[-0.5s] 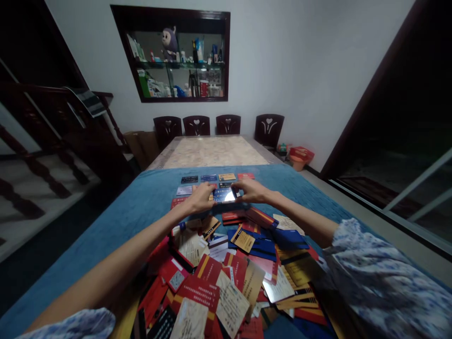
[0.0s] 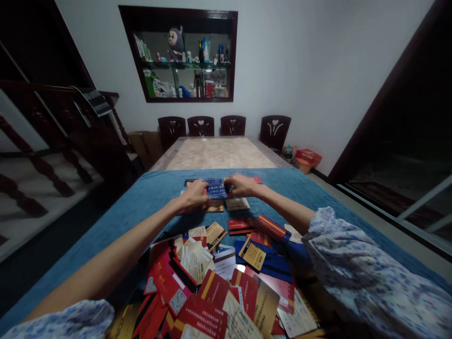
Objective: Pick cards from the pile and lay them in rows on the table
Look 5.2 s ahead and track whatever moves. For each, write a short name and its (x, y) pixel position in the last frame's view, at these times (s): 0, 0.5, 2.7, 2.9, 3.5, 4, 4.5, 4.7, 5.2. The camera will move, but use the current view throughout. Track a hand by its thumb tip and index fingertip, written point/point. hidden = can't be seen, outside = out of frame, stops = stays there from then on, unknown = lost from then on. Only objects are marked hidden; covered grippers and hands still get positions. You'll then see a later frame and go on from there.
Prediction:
left hand: (209, 198)/(209, 192) (207, 189)/(206, 184) unknown
right hand: (229, 196)/(227, 191) (225, 187)/(222, 181) (223, 183)/(220, 181) (225, 182)/(221, 179) (246, 184)/(240, 180) (273, 199)/(267, 197) (283, 217)/(277, 214) (275, 222)/(268, 216) (258, 231)/(251, 226)

